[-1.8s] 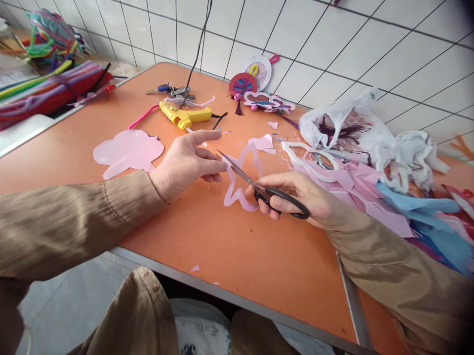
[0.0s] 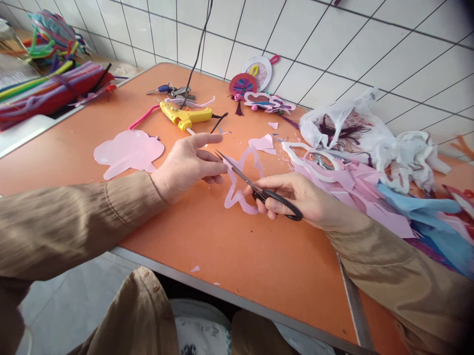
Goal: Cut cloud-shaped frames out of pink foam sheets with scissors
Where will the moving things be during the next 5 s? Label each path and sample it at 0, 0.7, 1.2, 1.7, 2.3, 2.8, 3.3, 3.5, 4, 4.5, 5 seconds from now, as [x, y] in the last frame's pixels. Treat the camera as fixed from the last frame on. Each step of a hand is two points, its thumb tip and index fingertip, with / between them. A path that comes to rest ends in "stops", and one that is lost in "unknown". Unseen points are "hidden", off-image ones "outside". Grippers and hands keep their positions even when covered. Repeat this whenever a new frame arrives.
black-handled scissors: [258, 189] [257, 189] [257, 189] [256, 190] [252, 186] [250, 186] [250, 185] [249, 185] [249, 185] [251, 188] [256, 187]
left hand: [232, 169]/[223, 140] [231, 170]/[223, 141] [230, 169]/[223, 140] [227, 164]/[221, 139] stops

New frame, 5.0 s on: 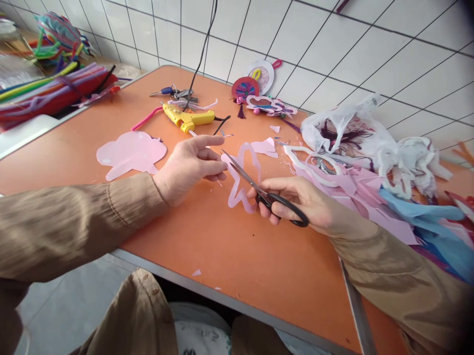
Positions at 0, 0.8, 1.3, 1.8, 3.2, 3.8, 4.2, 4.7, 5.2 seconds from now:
black-handled scissors: [261, 191] [298, 160] [279, 170] [256, 178] stops
pink cloud-shaped foam frame: [242, 177] [240, 168] [256, 167] [258, 172] [258, 179] [257, 179] [257, 178] [257, 172] [250, 169]
left hand: [228, 165]/[225, 142] [226, 162]/[225, 155] [235, 169]/[230, 160] [245, 170]/[230, 166] [258, 182]/[232, 176] [261, 183]/[233, 178] [261, 183]/[233, 178] [251, 172]/[230, 169] [241, 166]/[226, 163]
right hand: [259, 207]/[247, 202] [287, 174]/[274, 166] [282, 179]/[278, 177] [269, 173]/[276, 174] [234, 183]/[250, 191] [238, 183]/[249, 191] [240, 184]/[253, 192] [237, 178]/[252, 189] [279, 164]/[272, 179]

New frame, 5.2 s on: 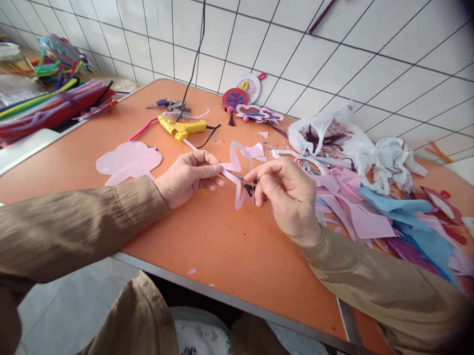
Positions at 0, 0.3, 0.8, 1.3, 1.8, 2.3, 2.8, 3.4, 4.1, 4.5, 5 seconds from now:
black-handled scissors: [241, 181] [241, 181] [241, 181] [241, 181] [244, 180] [245, 182] [258, 176] [254, 180] [235, 188] stops
pink cloud-shaped foam frame: [238, 174] [236, 172] [242, 185] [237, 179] [223, 180] [221, 180] [217, 180] [219, 178] [221, 168] stops
left hand: [231, 171]/[217, 169] [223, 168]/[213, 167] [224, 171]/[213, 167] [227, 173]/[221, 173] [221, 168]/[214, 170] [210, 159]/[215, 166] [206, 163]/[207, 163] [207, 154]/[215, 162] [204, 150]/[216, 152] [205, 151]/[215, 156] [204, 150]/[213, 156]
right hand: [262, 168]/[258, 182] [266, 157]/[268, 142] [250, 169]/[250, 163] [252, 165]/[255, 162] [260, 186]/[242, 177] [255, 189]/[244, 179] [267, 182]/[257, 164] [262, 188]/[251, 189] [245, 199]/[238, 204] [242, 200]/[235, 205] [242, 200]/[232, 205]

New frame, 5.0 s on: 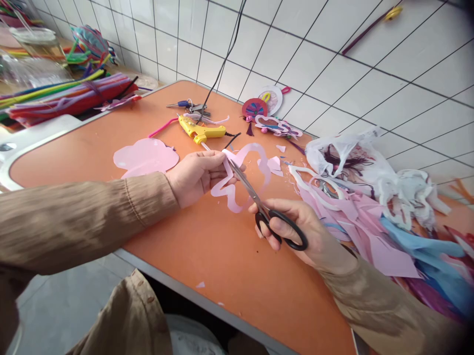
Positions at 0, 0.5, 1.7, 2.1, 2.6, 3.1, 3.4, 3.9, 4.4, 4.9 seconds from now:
left hand: [224, 155]/[235, 164] [224, 156]/[235, 161] [226, 153]/[233, 161] [228, 156]/[241, 161] [228, 158]/[240, 168] [227, 157]/[236, 167] [226, 157]/[237, 168] [229, 157]/[238, 169] [232, 154]/[236, 167] [235, 155]/[236, 171]
right hand: [266, 217]/[248, 217] [265, 218]/[247, 218] [269, 225]/[253, 220] [267, 221]/[251, 217] [265, 219]/[251, 220] [264, 221]/[251, 219] [261, 222]/[250, 219] [256, 228]/[252, 219] [263, 224]/[253, 217] [268, 226]/[253, 219]

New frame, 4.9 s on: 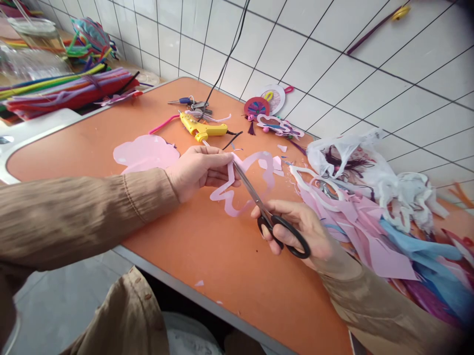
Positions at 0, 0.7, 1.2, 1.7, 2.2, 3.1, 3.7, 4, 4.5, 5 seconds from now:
black-handled scissors: [265, 210] [268, 211] [266, 212] [265, 212] [274, 209] [263, 183] [261, 188] [260, 184] [271, 180] [275, 173]
pink cloud-shaped foam frame: [243, 183] [242, 182] [245, 182] [248, 183] [240, 177] [224, 188] [241, 171] [238, 167] [244, 160] [243, 163]
left hand: [236, 154]/[238, 169] [237, 154]/[237, 163] [233, 155]/[236, 169] [232, 156]/[236, 170] [228, 150]/[227, 160] [221, 160]/[227, 154] [229, 159]/[225, 148] [230, 155]/[226, 147] [232, 158]/[225, 156] [235, 156]/[227, 153]
right hand: [269, 226]/[253, 218] [277, 223]/[257, 223] [272, 225]/[253, 225] [270, 226]/[254, 226] [285, 228]/[259, 217] [270, 191]/[263, 183] [264, 192]/[259, 185] [262, 193]/[257, 185] [266, 184]/[266, 178] [266, 181]/[266, 173]

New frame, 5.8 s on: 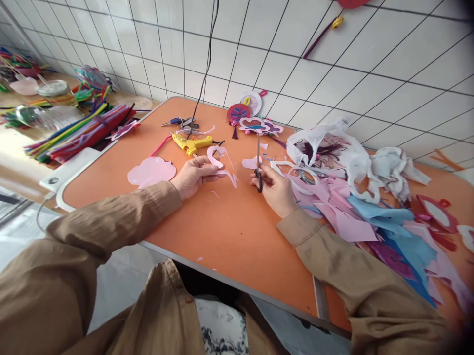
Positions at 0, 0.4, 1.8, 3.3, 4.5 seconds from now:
pink cloud-shaped foam frame: [222, 166] [219, 164] [245, 134] [246, 136] [250, 133]
left hand: [220, 168]/[218, 163] [217, 168]/[214, 163] [269, 138]/[253, 149] [261, 147]/[253, 149] [258, 144]/[249, 147]
right hand: [250, 178]/[250, 165] [249, 182]/[249, 171] [263, 167]/[252, 171] stops

